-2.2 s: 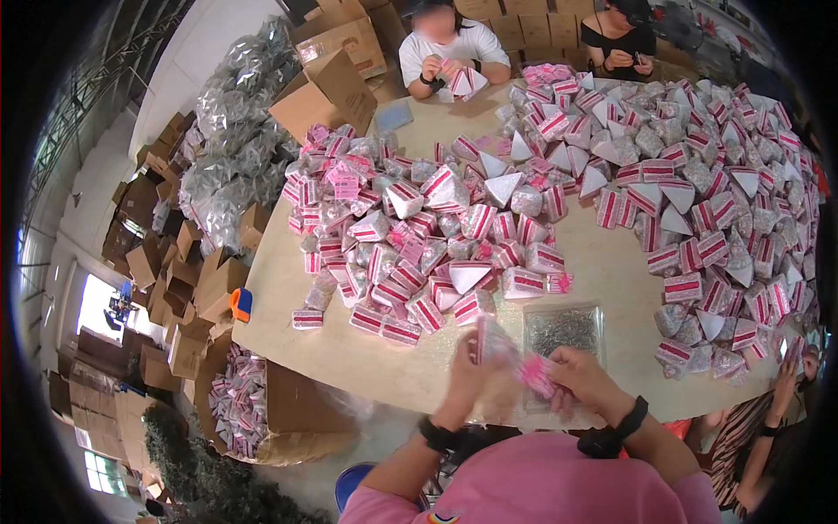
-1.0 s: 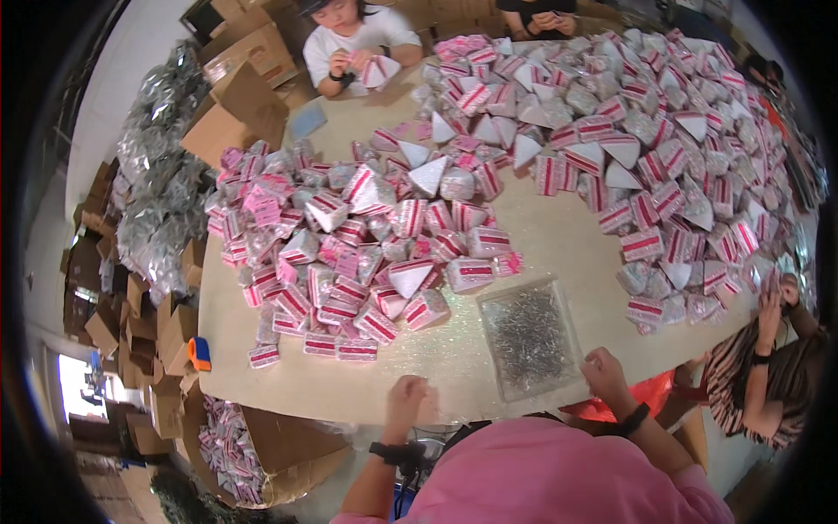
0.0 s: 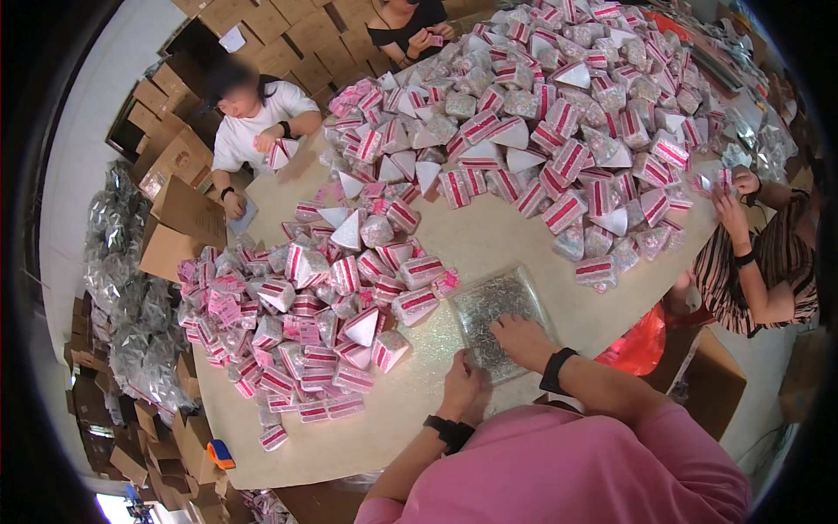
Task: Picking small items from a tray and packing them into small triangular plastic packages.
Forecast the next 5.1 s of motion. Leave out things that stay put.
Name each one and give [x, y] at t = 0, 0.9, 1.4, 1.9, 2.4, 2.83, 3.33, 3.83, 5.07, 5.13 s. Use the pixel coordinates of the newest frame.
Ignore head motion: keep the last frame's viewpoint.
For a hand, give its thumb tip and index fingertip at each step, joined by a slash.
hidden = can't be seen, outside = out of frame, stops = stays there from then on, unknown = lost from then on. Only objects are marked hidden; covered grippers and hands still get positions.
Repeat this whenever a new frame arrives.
clear tray of metal pins: [503, 325] [325, 247] stops
cake slice ornament with pink tag: [346, 406] [346, 406] [346, 406] [313, 409] hidden hidden hidden hidden hidden hidden
heap of tagged cake slice ornaments: [314, 308] [314, 308] [314, 308] [292, 307] [285, 305] [276, 284] [280, 283] [277, 265] stops
left hand: [478, 370]/[467, 350] [486, 355]/[477, 343] [375, 423]/[353, 426] [352, 397]/[350, 393] [343, 377]/[327, 359] [338, 347]/[342, 337] [346, 339]/[354, 334] [346, 331]/[353, 325] [359, 337]/[352, 325] [359, 337]/[352, 325]
right hand: [507, 339]/[501, 329] [517, 313]/[518, 311] [450, 325]/[441, 273] [403, 291]/[411, 246] [378, 279]/[377, 240] [333, 257]/[332, 220] [378, 201]/[389, 181] [329, 225]/[335, 198] [387, 209]/[386, 190] [385, 210]/[388, 191]

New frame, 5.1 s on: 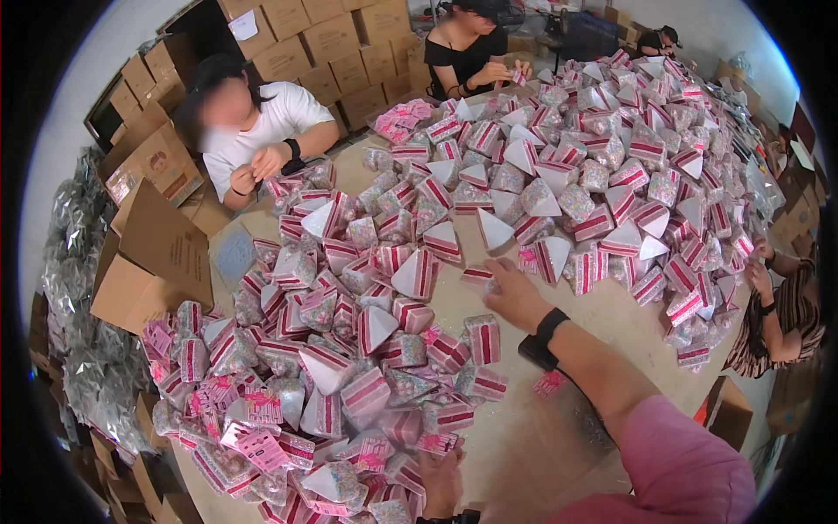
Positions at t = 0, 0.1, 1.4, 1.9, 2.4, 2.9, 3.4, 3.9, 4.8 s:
pink striped cake slice ornament: hidden hidden hidden hidden [500, 242] [512, 207] hidden hidden hidden
right hand: [497, 290]/[495, 262] [496, 292]/[496, 263] [488, 253]/[490, 219] [496, 251]/[485, 248] [601, 258]/[591, 244] [514, 219]/[515, 188] [534, 285]/[526, 268] [525, 277]/[523, 273] [469, 267]/[455, 253]

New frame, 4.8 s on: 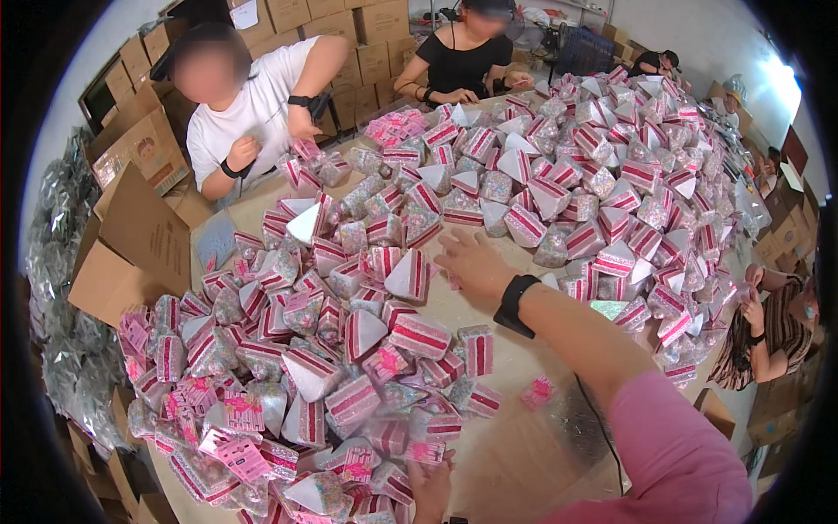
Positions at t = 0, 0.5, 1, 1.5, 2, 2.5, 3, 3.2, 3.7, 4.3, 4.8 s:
clear tray of metal pins: [585, 422] [585, 422] [585, 422] [588, 415] [560, 473] [546, 486] [566, 467] [568, 464] [579, 457] stops
pink paper tag: [536, 393] [536, 393] [536, 393] [536, 393] [536, 393] [531, 389] [585, 366] stops
left hand: [443, 463]/[428, 448] [444, 463]/[429, 449] [440, 458]/[422, 441] [477, 477]/[462, 460] [522, 498]/[509, 482] [509, 520]/[499, 509] [534, 498]/[517, 485] [527, 494]/[513, 482] [529, 488]/[515, 480] [538, 486]/[521, 480] [533, 477]/[517, 467]
right hand: [456, 276]/[443, 260] [522, 258]/[515, 245] [584, 300]/[575, 272] [619, 404]/[618, 394] [597, 456]/[594, 452] [539, 387]/[536, 375] [572, 473]/[565, 470] [567, 479]/[562, 476] [583, 466]/[577, 468] [591, 466]/[587, 468] [599, 459]/[596, 460]

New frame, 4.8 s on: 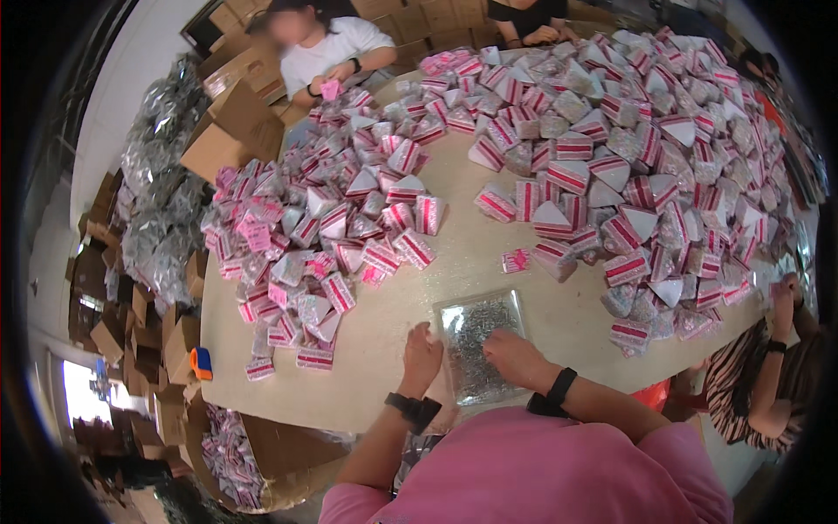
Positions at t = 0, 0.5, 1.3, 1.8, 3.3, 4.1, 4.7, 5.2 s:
pink paper tag: [515, 261] [516, 258] [482, 305] [522, 330] [548, 386] [547, 400] hidden hidden
left hand: [437, 341]/[429, 325] [512, 272]/[506, 255] [469, 310]/[489, 307] [520, 347]/[521, 327] [525, 353]/[530, 327] [517, 365]/[510, 363] [522, 339]/[519, 354] [441, 190]/[437, 185]
right hand: [494, 355]/[492, 357] [508, 365]/[504, 359] [525, 334]/[513, 330] [546, 341]/[541, 340] [531, 342]/[527, 345] [521, 366]/[519, 365] [531, 355]/[534, 347] [565, 342]/[565, 342]

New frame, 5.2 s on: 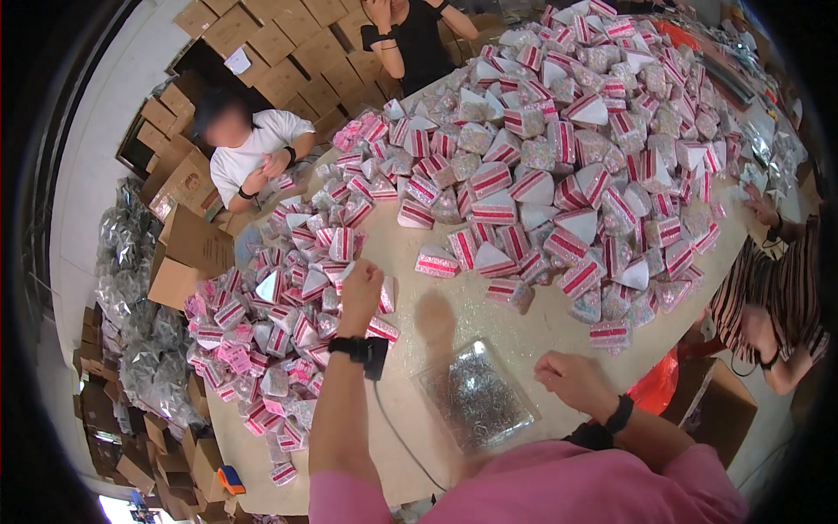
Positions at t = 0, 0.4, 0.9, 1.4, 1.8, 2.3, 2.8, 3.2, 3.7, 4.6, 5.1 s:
pink striped cake slice ornament: [437, 263] [449, 265] [438, 317] [463, 380] [470, 383] [469, 382] [467, 375] stops
left hand: [381, 273]/[376, 269] [437, 273]/[444, 253] [420, 318]/[432, 308] [449, 387]/[456, 359] [466, 398]/[455, 365] [472, 399]/[453, 363] [472, 393]/[451, 358] [478, 389]/[450, 359] [485, 389]/[458, 361] [488, 382]/[460, 362] [484, 379]/[442, 358]
right hand: [540, 376]/[541, 374] [570, 386]/[570, 386] [549, 358]/[542, 354] [507, 401]/[497, 389] [513, 406]/[505, 395] [514, 406]/[509, 397] [513, 400]/[508, 391] [514, 398]/[508, 390] [512, 397]/[515, 394] [514, 392]/[517, 389] [505, 383]/[506, 379]

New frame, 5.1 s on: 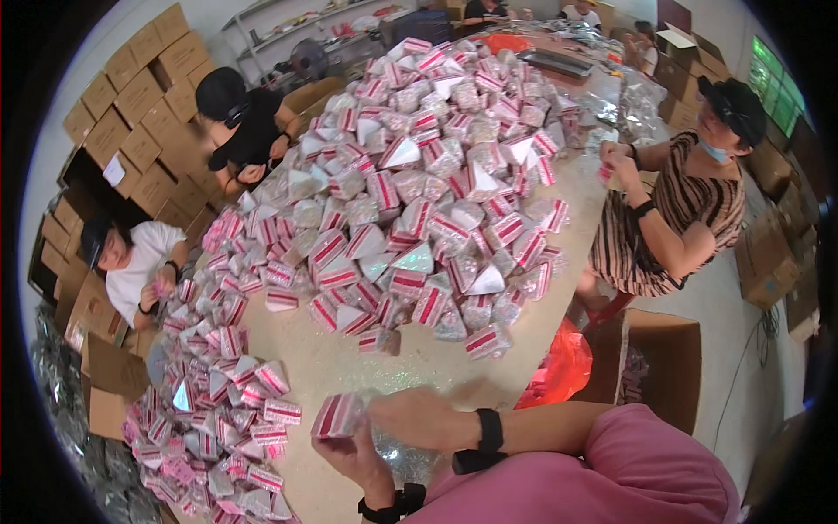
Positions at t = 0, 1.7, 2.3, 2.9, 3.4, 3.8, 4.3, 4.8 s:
pink striped cake slice ornament: [339, 418] outside hidden hidden hidden hidden hidden hidden
left hand: [365, 421]/[324, 414] [298, 510]/[291, 504] [357, 491]/[350, 491] [453, 496]/[454, 484] [551, 436]/[554, 425] [524, 433]/[514, 436] [524, 427]/[505, 426] [501, 424]/[475, 420]
right hand: [382, 418]/[384, 415] [441, 403]/[443, 407] [481, 424]/[482, 427] [565, 399]/[561, 402] [532, 445]/[529, 443] [537, 418]/[540, 418] [562, 363]/[562, 355] [543, 368]/[544, 366]

